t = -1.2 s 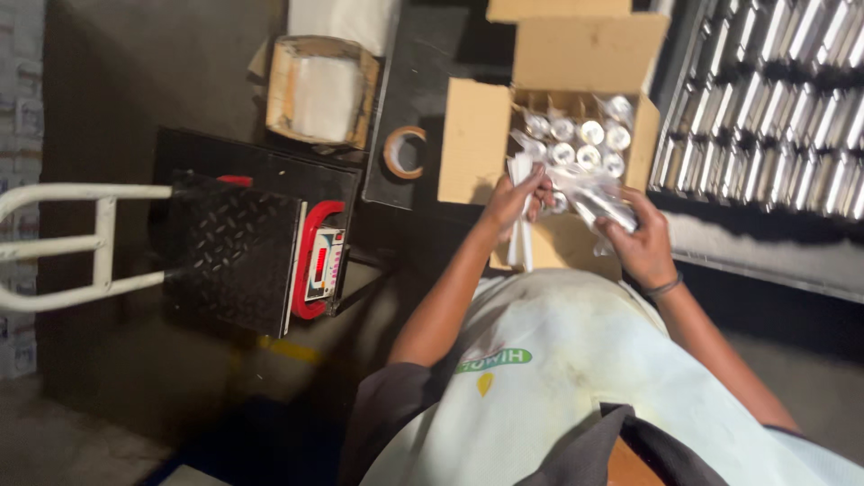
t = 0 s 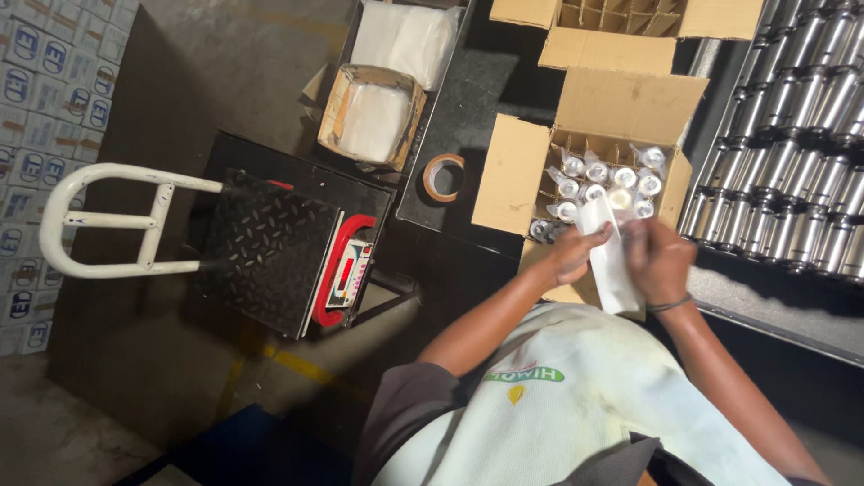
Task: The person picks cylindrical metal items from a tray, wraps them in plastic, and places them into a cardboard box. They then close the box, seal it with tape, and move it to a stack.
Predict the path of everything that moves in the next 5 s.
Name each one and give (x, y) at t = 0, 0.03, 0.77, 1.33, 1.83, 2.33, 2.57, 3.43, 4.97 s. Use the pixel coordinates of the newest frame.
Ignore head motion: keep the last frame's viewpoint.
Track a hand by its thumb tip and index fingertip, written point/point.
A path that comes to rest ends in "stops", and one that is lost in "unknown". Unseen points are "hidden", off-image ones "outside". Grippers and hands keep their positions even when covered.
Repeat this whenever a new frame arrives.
bundle of white plastic sleeves: (607, 254) (607, 253) (653, 213) (627, 213) (640, 218) (562, 240) (560, 248) (584, 261) (584, 245)
shiny metal cylinder: hidden hidden hidden (843, 242) (730, 258) (647, 251) (645, 251) hidden hidden
clear plastic sleeve: (637, 240) (637, 240) (664, 221) (656, 223) (677, 219) (623, 250) (641, 252) hidden hidden
clear plastic sleeve: hidden hidden hidden hidden hidden hidden hidden (613, 279) (642, 245)
left hand: (610, 214)/(622, 209) (614, 215)/(625, 212) (673, 229)/(659, 223) (639, 220)/(623, 216) (661, 228)/(649, 219) (591, 195)/(591, 214) (577, 210)/(575, 214) (611, 242)/(608, 238) (604, 222)/(613, 213)
right hand: (634, 226)/(634, 227) (643, 221)/(641, 226) (665, 247)/(675, 207) (818, 233)/(843, 244) (757, 258)/(731, 256) (642, 254)/(642, 242) (628, 265)/(632, 246) (631, 261)/(641, 227) (629, 231)/(652, 221)

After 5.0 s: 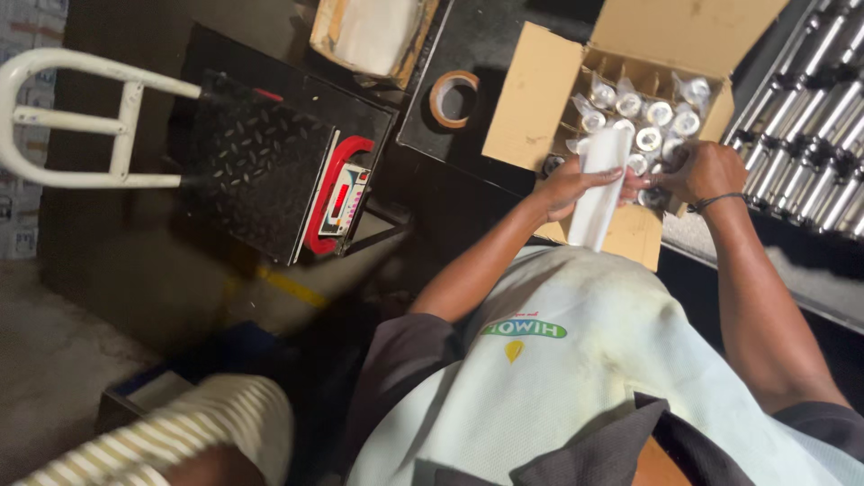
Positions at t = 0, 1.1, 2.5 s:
bundle of white plastic sleeves: (598, 189) (618, 168) (559, 195)
left hand: (625, 165)/(636, 157) (640, 172)/(621, 178) (564, 161)/(574, 146)
right hand: (647, 178)/(673, 169) (763, 214)/(763, 224) (610, 162)/(607, 157)

